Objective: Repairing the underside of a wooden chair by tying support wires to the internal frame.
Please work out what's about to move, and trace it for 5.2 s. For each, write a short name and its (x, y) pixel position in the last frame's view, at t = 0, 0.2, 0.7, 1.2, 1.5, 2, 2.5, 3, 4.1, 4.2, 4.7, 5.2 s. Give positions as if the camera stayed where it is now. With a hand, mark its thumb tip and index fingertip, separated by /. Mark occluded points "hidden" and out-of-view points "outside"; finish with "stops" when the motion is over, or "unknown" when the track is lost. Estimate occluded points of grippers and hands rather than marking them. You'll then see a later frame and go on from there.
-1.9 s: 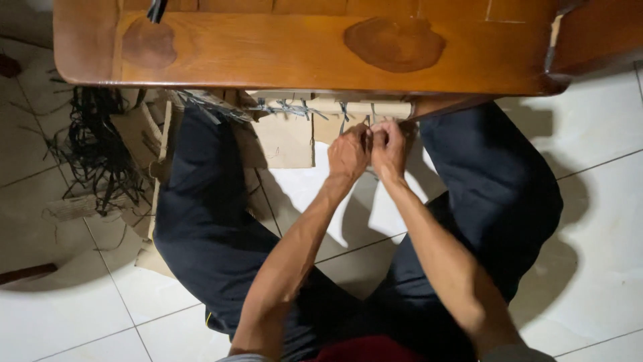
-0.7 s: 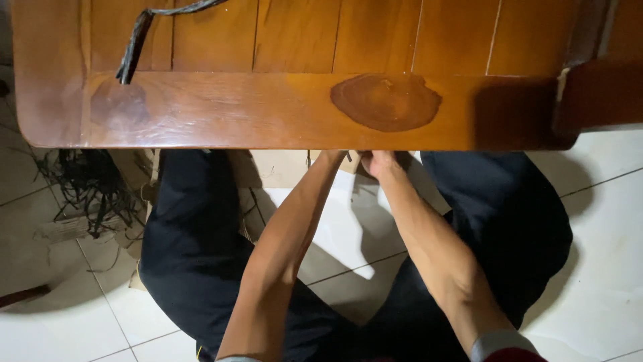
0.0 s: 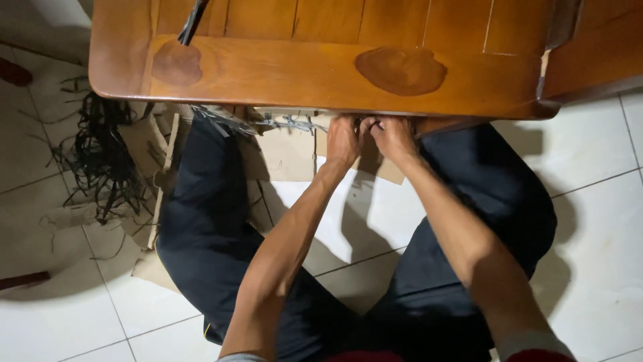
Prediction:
short gray plastic tie strip: (369, 123) (370, 122) (365, 141) (366, 142) (369, 139) (363, 136) (360, 126) stops
left hand: (370, 121)/(362, 128) (370, 131)/(362, 131) (352, 158)/(352, 160) (358, 159)/(358, 160) (367, 156)/(367, 158) (361, 142)/(356, 145) (356, 119)/(347, 134) (360, 126)/(358, 127) (361, 132)/(358, 132) (359, 131)/(357, 133) (357, 128)/(355, 136) (362, 129)/(363, 131)
right hand: (373, 127)/(378, 127) (374, 122)/(385, 125) (372, 126)/(385, 129) (367, 125)/(379, 130) (363, 122)/(375, 130) (363, 119)/(367, 128) (365, 126)/(366, 125) (366, 125)/(364, 133) (368, 125)/(368, 131) (364, 130)/(371, 132) (364, 128)/(366, 125) (372, 122)/(377, 121)

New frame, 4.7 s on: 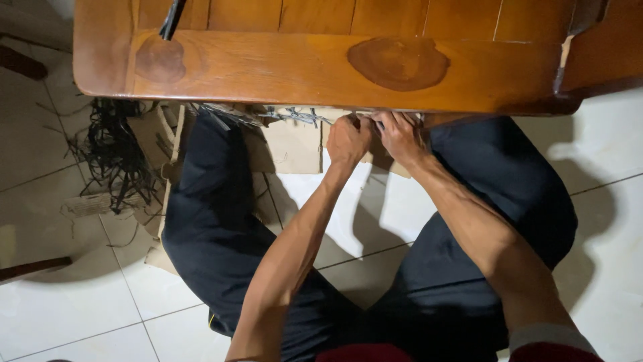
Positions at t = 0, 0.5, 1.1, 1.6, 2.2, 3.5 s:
right hand: (373, 120)/(374, 117) (380, 113)/(386, 113) (376, 114)/(391, 111) (374, 115)/(377, 111) (378, 116)/(377, 115) (377, 122)/(383, 112)

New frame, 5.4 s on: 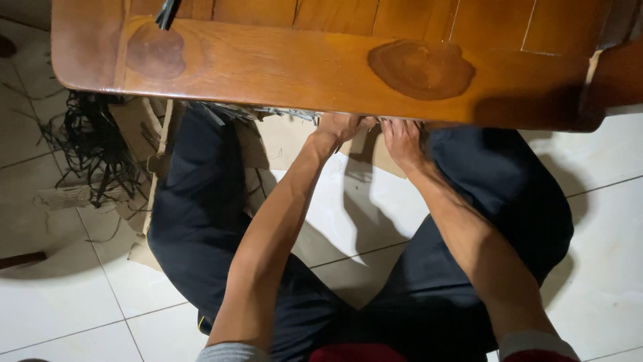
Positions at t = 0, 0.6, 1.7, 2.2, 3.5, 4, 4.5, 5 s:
long dark gray plastic tie strip: (168, 12) (168, 12) (355, 174) (377, 193) (401, 129) (397, 116) (396, 108) (385, 129)
left hand: (373, 120)/(365, 119) (316, 174)/(314, 158) (209, 213)/(205, 219) (226, 230)/(214, 224) (389, 128)/(389, 132) (385, 128)/(390, 131) (386, 128)/(391, 124) (393, 127)/(380, 124)
right hand: (383, 120)/(389, 121) (372, 146)/(378, 143) (410, 43)/(418, 12) (389, 166)/(379, 176) (401, 143)/(394, 143) (412, 110)/(403, 111) (400, 99)/(395, 100) (383, 144)/(399, 131)

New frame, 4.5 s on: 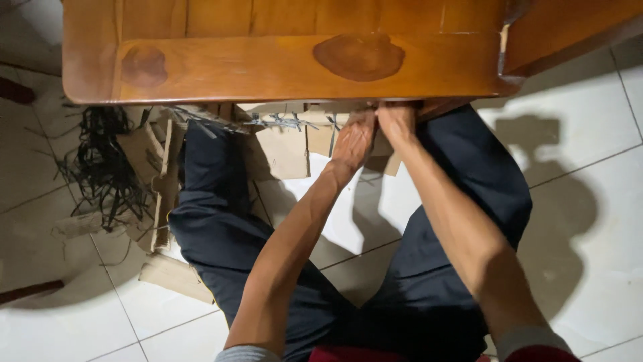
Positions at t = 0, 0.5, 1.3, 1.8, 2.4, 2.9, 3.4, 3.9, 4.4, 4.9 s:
long dark gray plastic tie strip: (375, 111) (368, 134) (361, 135) (363, 126) (367, 130) (364, 125) (367, 126) (365, 125) (356, 139) (360, 148)
left hand: (367, 130)/(372, 126) (377, 130)/(365, 129) (375, 123)/(363, 125) (372, 136)/(366, 138) (369, 155)/(372, 155) (363, 133)/(362, 142) (359, 135)/(361, 134) (360, 144)/(361, 145) (360, 149)/(360, 146) (358, 156)/(359, 154)
right hand: (375, 101)/(372, 103) (372, 148)/(387, 135) (362, 131)/(369, 134) (374, 143)/(373, 145) (375, 139)/(373, 139) (376, 137)/(372, 136) (376, 137)/(378, 130) (381, 135)/(378, 131) (376, 123)/(379, 123) (379, 142)/(377, 133)

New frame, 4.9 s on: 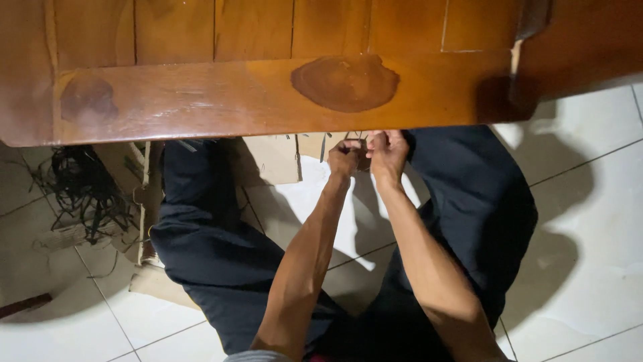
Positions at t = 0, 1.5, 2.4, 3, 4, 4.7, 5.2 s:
long dark gray plastic tie strip: (361, 139) (365, 124) (365, 120) (365, 122) stops
left hand: (358, 148)/(358, 146) (363, 133)/(359, 131) (363, 132)/(360, 132) (364, 115)/(357, 114) (370, 134)/(369, 134) (363, 138)/(363, 142) (366, 126)/(360, 132)
right hand: (379, 134)/(377, 125) (370, 130)/(372, 127) (367, 137)/(364, 128) (368, 134)/(366, 133) (369, 117)/(368, 113) (375, 122)/(369, 122) (373, 127)/(368, 123)

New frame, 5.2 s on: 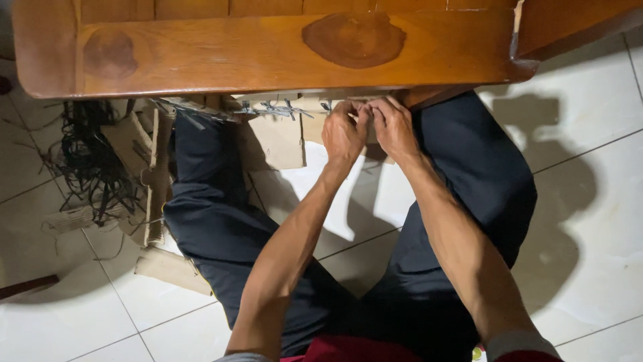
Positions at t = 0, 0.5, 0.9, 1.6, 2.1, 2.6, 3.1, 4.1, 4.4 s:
left hand: (365, 108)/(359, 115) (367, 106)/(365, 102) (370, 102)/(366, 107) (368, 118)/(369, 111) (370, 116)/(367, 112) (369, 113)/(368, 108) (373, 114)/(365, 111) (370, 116)/(360, 116) (373, 114)/(358, 118)

